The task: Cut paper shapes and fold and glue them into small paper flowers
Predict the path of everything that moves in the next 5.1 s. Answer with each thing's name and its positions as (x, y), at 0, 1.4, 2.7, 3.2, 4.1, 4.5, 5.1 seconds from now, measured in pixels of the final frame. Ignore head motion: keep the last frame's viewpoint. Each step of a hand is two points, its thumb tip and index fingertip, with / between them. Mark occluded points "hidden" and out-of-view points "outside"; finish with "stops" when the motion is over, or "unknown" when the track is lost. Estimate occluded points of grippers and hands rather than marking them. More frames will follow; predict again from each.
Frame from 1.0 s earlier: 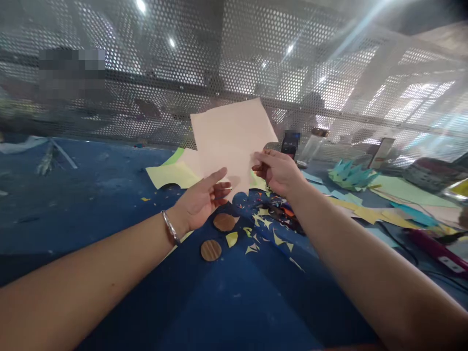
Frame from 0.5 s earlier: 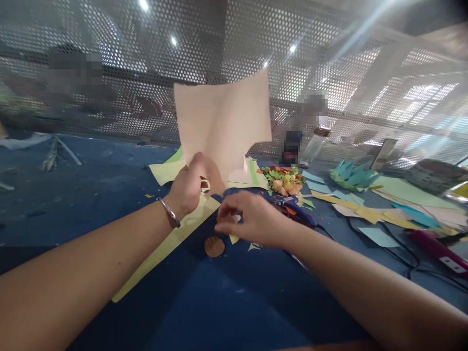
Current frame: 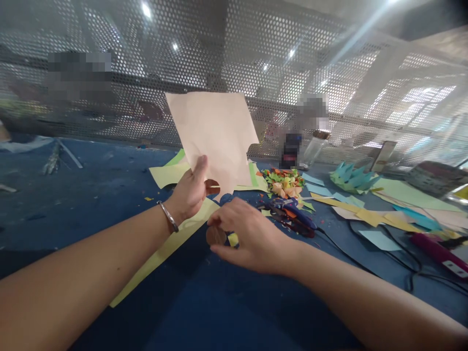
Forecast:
pale pink paper sheet: hidden (224, 172) (223, 165) (231, 163) (230, 176) stops
round brown cardboard template: (216, 236) (237, 202) (243, 196) (241, 188) (230, 181) (236, 186) (237, 186)
small dark thread snips: (279, 217) hidden hidden hidden (282, 210) (284, 217) (270, 203)
right hand: (216, 244)/(214, 228) (242, 211)/(235, 196) (247, 192)/(252, 197) (253, 186)/(253, 191) (292, 223)/(295, 225) (281, 213)/(283, 213) (266, 196)/(267, 204)

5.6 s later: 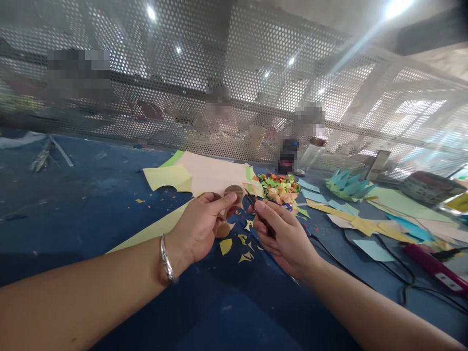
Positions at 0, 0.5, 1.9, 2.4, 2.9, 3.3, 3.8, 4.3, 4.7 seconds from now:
pale pink paper sheet: (219, 182) (221, 181) (229, 186) (234, 187) (237, 182) (239, 186) (240, 183) (242, 185) (243, 186)
left hand: (241, 194)/(235, 200) (245, 197)/(242, 201) (246, 199)/(243, 203) (246, 201)/(244, 204) (246, 200)/(242, 201) (244, 199)/(241, 203) (240, 195)/(238, 198) (242, 199)/(240, 199) (243, 199)/(242, 200)
right hand: (257, 201)/(254, 213) (257, 199)/(256, 219) (258, 204)/(263, 225) (259, 204)/(266, 226) (259, 203)/(266, 226) (259, 204)/(267, 226) (263, 202)/(265, 226) (268, 201)/(271, 227) (263, 203)/(268, 228)

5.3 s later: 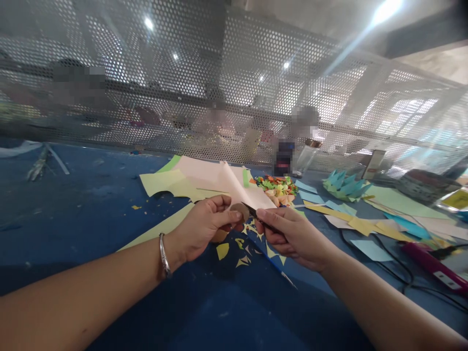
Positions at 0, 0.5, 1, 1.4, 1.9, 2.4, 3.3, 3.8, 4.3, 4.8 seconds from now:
pale pink paper sheet: (241, 190) (241, 193) (246, 195) (247, 195) (249, 197) (248, 197) stops
left hand: (247, 214)/(242, 213) (248, 214)/(242, 219) (245, 215)/(240, 219) (246, 215)/(241, 221) (247, 217)/(240, 223) (248, 217)/(240, 224) (249, 220)/(247, 225) (248, 220)/(245, 218) (245, 222)/(243, 218) (244, 220)/(237, 223)
right hand: (256, 209)/(262, 233) (256, 210)/(264, 234) (257, 212)/(265, 234) (257, 213)/(267, 235) (259, 214)/(269, 235) (260, 216)/(269, 236) stops

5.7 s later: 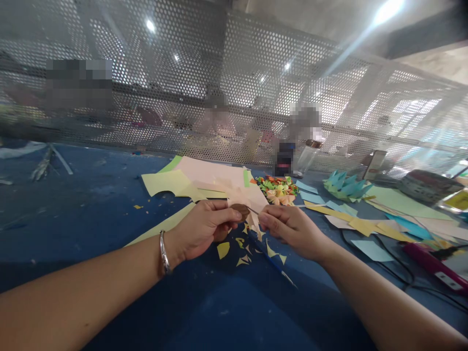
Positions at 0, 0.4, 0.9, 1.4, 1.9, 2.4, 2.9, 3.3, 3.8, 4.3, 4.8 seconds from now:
right hand: (259, 216)/(268, 233) (258, 216)/(269, 233) (257, 218)/(268, 235) (257, 220)/(269, 236) (256, 221)/(268, 236) (257, 222)/(273, 235) stops

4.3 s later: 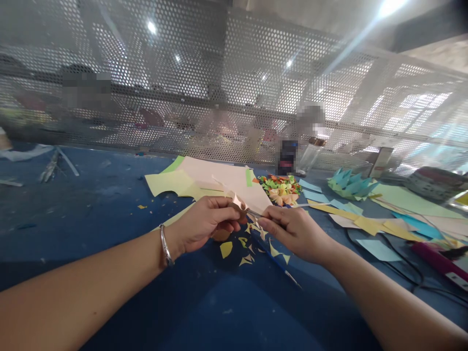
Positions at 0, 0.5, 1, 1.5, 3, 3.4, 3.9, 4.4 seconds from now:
pale pink paper sheet: (249, 197) (248, 199) (245, 198) (240, 199) (236, 200) (236, 200) (234, 222) (234, 222)
round brown cardboard template: (239, 214) (241, 217) (243, 220) (242, 221) (238, 223) (241, 248) (235, 213) (245, 226)
small dark thread snips: (258, 215) (259, 218) (256, 219) (257, 224) (255, 227) (260, 226) (266, 231) (258, 217)
left hand: (244, 215)/(247, 215) (247, 224)/(248, 226) (249, 228)/(251, 225) (247, 229)/(254, 230) (240, 239)/(246, 241) (237, 257)/(250, 261) (241, 223)/(241, 216) (250, 236)/(252, 231)
right hand: (259, 221)/(270, 232) (258, 224)/(269, 234) (258, 223)/(269, 237) (258, 225)/(267, 241) (255, 229)/(266, 243) (260, 227)/(272, 242) (260, 250)/(277, 247) (255, 226)/(257, 232)

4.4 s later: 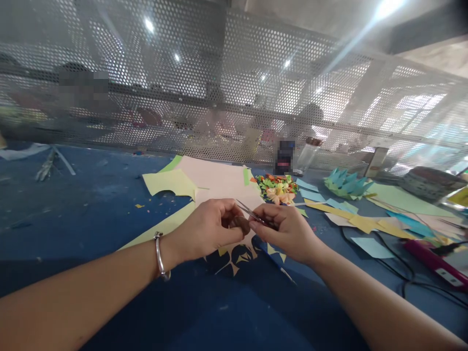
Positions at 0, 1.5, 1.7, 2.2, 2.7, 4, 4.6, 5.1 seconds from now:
pale pink paper sheet: (230, 222) (230, 222) (230, 222) (230, 222) (229, 220) (184, 189) (180, 192) (180, 192)
round brown cardboard template: (241, 225) (243, 219) (243, 220) (254, 269) (254, 269) (254, 269) (254, 269) (265, 257)
small dark thread snips: (254, 215) (251, 216) (251, 213) (267, 200) (265, 202) (264, 232) (263, 237) hidden
left hand: (246, 234)/(248, 229) (248, 225)/(248, 233) (249, 224)/(249, 232) (238, 221)/(238, 225) (207, 202)/(197, 195) (173, 163)/(169, 153) (228, 234)/(231, 232) (250, 261)/(253, 255)
right hand: (251, 225)/(253, 231) (252, 222)/(259, 236) (253, 218)/(262, 234) (267, 202)/(278, 218) (262, 208)/(278, 220) (262, 233)/(280, 242) (258, 246)/(272, 243) (274, 263)/(274, 260)

